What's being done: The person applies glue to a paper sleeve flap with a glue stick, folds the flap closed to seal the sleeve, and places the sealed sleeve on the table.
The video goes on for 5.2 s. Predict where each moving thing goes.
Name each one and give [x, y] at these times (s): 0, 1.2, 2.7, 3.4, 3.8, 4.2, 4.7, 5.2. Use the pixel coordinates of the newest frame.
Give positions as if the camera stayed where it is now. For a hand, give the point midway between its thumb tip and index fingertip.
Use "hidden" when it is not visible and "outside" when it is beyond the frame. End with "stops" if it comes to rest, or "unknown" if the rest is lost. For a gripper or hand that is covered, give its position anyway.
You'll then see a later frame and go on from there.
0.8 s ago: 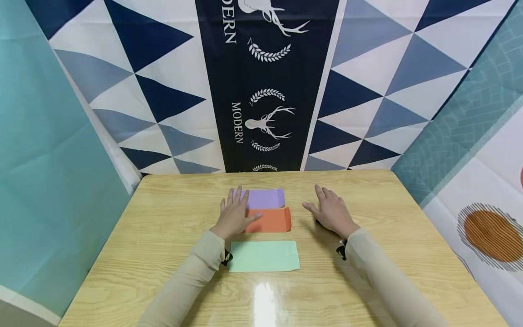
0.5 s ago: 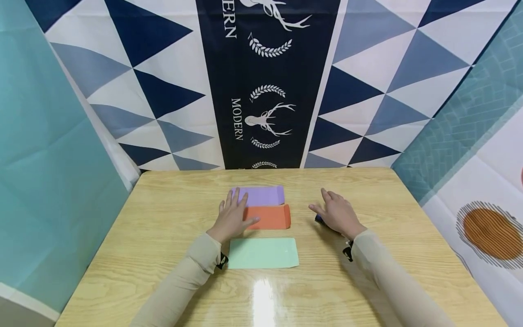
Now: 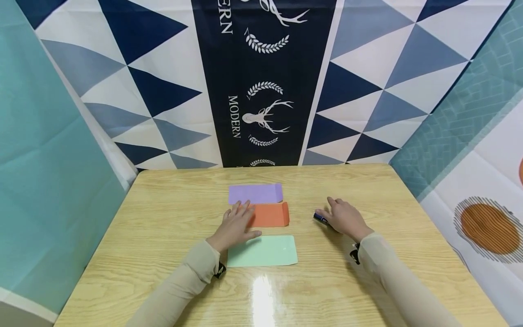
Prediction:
glue stick: [324, 220] [326, 220] [315, 214] [306, 210] [301, 210] [298, 211] [294, 213] [292, 216]
dark blue glue stick cap: [317, 216] [318, 215] [305, 209] [294, 204] [288, 203] [284, 204] [281, 207] [278, 210]
left hand: [266, 219] [271, 247] [270, 244] [270, 243] [270, 234] [271, 218] [279, 209] [287, 208]
right hand: [332, 205] [337, 224] [323, 218] [312, 215] [306, 213] [302, 215] [298, 216] [295, 219]

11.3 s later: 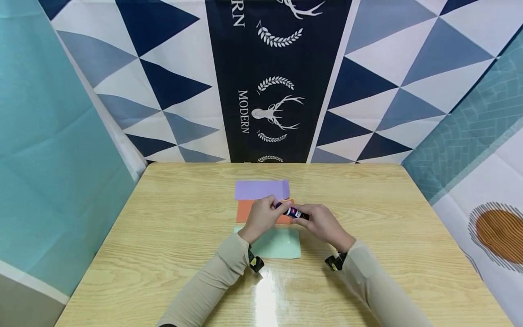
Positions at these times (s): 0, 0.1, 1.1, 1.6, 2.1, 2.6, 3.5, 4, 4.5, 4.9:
glue stick: [297, 213] [297, 214] [300, 214] [301, 212] [302, 212] [303, 211] [315, 209] [321, 211] stops
dark blue glue stick cap: [279, 205] [279, 206] [283, 205] [278, 205] [278, 205] [278, 206] [289, 209] [300, 214] [304, 219] [305, 221]
left hand: [292, 208] [292, 209] [298, 208] [293, 205] [292, 207] [290, 207] [299, 210] [310, 215] [314, 221] [313, 220]
right hand: [299, 214] [300, 214] [303, 214] [307, 215] [307, 215] [308, 214] [320, 210] [326, 213] stops

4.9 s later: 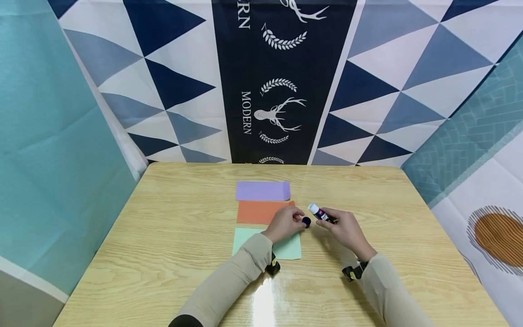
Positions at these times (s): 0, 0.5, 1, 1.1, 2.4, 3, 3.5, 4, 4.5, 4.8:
glue stick: [322, 214] [319, 214] [313, 212] [312, 212] [295, 217] [293, 216] [291, 215] stops
left hand: [314, 221] [309, 217] [301, 214] [301, 214] [302, 215] [299, 215] [293, 213] stops
right hand: [327, 215] [324, 214] [318, 212] [317, 212] [300, 219] [300, 221] [307, 223] [308, 221] [307, 225] [305, 225]

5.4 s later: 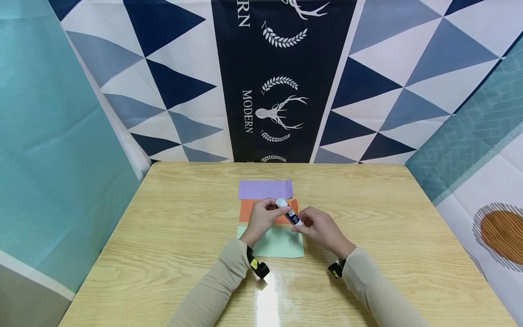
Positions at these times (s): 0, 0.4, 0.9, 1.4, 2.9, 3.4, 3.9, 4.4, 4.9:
right hand: [303, 225] [302, 221] [302, 222] [304, 219] [302, 217] stops

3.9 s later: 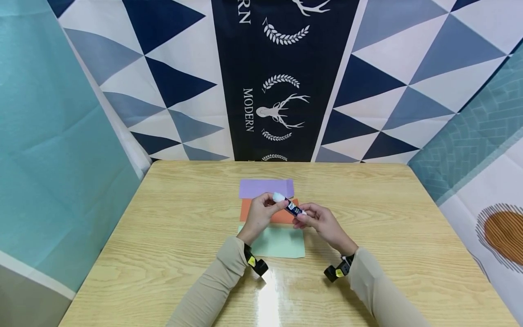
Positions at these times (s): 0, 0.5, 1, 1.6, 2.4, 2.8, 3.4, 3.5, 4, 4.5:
glue stick: [292, 207] [292, 208] [296, 211] [297, 214] [303, 213] [304, 213] [307, 214] stops
left hand: [294, 202] [293, 205] [297, 210] [299, 215] [301, 217] [296, 216] [293, 220] [293, 223] [292, 238] [289, 242]

